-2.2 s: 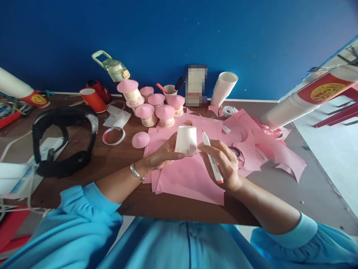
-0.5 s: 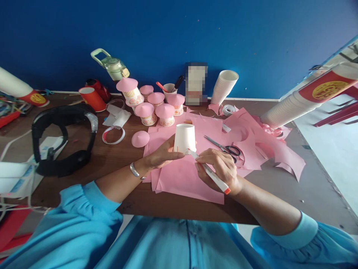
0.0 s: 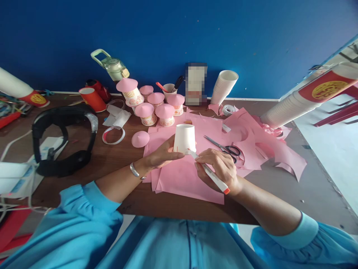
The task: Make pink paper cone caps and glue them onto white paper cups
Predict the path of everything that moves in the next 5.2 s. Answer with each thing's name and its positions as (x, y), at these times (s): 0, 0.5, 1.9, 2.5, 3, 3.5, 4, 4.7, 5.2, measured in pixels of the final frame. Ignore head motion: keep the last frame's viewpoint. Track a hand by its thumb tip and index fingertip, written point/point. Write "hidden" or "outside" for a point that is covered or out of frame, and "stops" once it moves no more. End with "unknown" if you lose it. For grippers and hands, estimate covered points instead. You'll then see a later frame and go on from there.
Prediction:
white marker with red end: (210, 173) (213, 176) (214, 174) (212, 173) (218, 176) (205, 157) (220, 174) (211, 175) (211, 175)
left hand: (188, 156)/(194, 136) (189, 156)/(195, 136) (186, 155)/(196, 139) (186, 156)/(195, 141) (186, 155)/(194, 142) (186, 158)/(194, 145) (184, 155)/(193, 138) (186, 158)/(195, 139) (186, 158)/(196, 140)
right hand: (199, 160)/(196, 164) (201, 164)/(197, 168) (200, 162)/(197, 164) (200, 161)/(197, 164) (203, 164)/(199, 163) (194, 157)/(190, 152) (203, 164)/(198, 157) (198, 164)/(196, 164) (198, 163)/(195, 165)

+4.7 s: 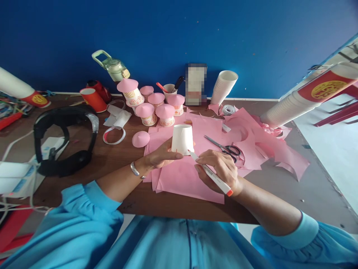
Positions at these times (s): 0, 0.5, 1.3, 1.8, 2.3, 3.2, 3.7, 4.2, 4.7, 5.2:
white marker with red end: (211, 174) (211, 174) (215, 175) (205, 164) (216, 174) (209, 174) (210, 178) (215, 166) (212, 157) (212, 156)
left hand: (186, 157)/(195, 139) (187, 157)/(196, 140) (185, 157)/(194, 137) (186, 155)/(195, 143) (184, 155)/(194, 138) (189, 158)/(196, 138) (189, 159)/(197, 141) (188, 157)/(193, 134) (181, 147)/(189, 137) (187, 152)/(190, 139)
right hand: (198, 163)/(196, 164) (198, 163)/(195, 164) (200, 164)/(198, 164) (197, 159)/(193, 153) (202, 163)/(199, 162) (196, 165)/(193, 165) (197, 165)/(194, 169) (203, 157)/(197, 153) (201, 159)/(197, 140) (201, 155)/(195, 148)

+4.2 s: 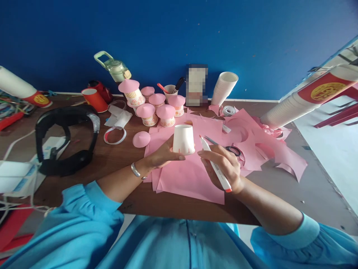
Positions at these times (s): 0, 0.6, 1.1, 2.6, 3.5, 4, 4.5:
white marker with red end: (216, 166) (213, 158) (212, 156) (214, 166) (212, 164) stops
left hand: (189, 158)/(194, 135) (182, 147)/(189, 137) (188, 152)/(191, 140) (191, 154)/(194, 142) (191, 154)/(194, 138) stops
right hand: (204, 157)/(198, 154) (202, 159)/(198, 140) (201, 156)/(196, 148) (200, 158)/(198, 156) stops

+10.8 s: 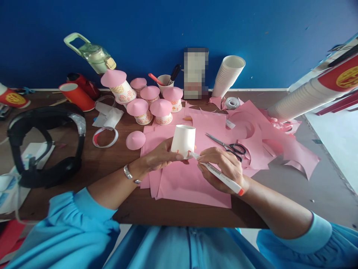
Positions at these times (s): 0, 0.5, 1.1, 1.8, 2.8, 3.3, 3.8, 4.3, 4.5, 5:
left hand: (186, 158)/(192, 149) (186, 157)/(192, 147) (188, 160)/(190, 149) (192, 162)/(191, 147) (192, 163)/(190, 147) (192, 163)/(190, 146) (192, 163)/(191, 144) (193, 163)/(191, 145) (193, 162)/(190, 145) (194, 161)/(189, 141)

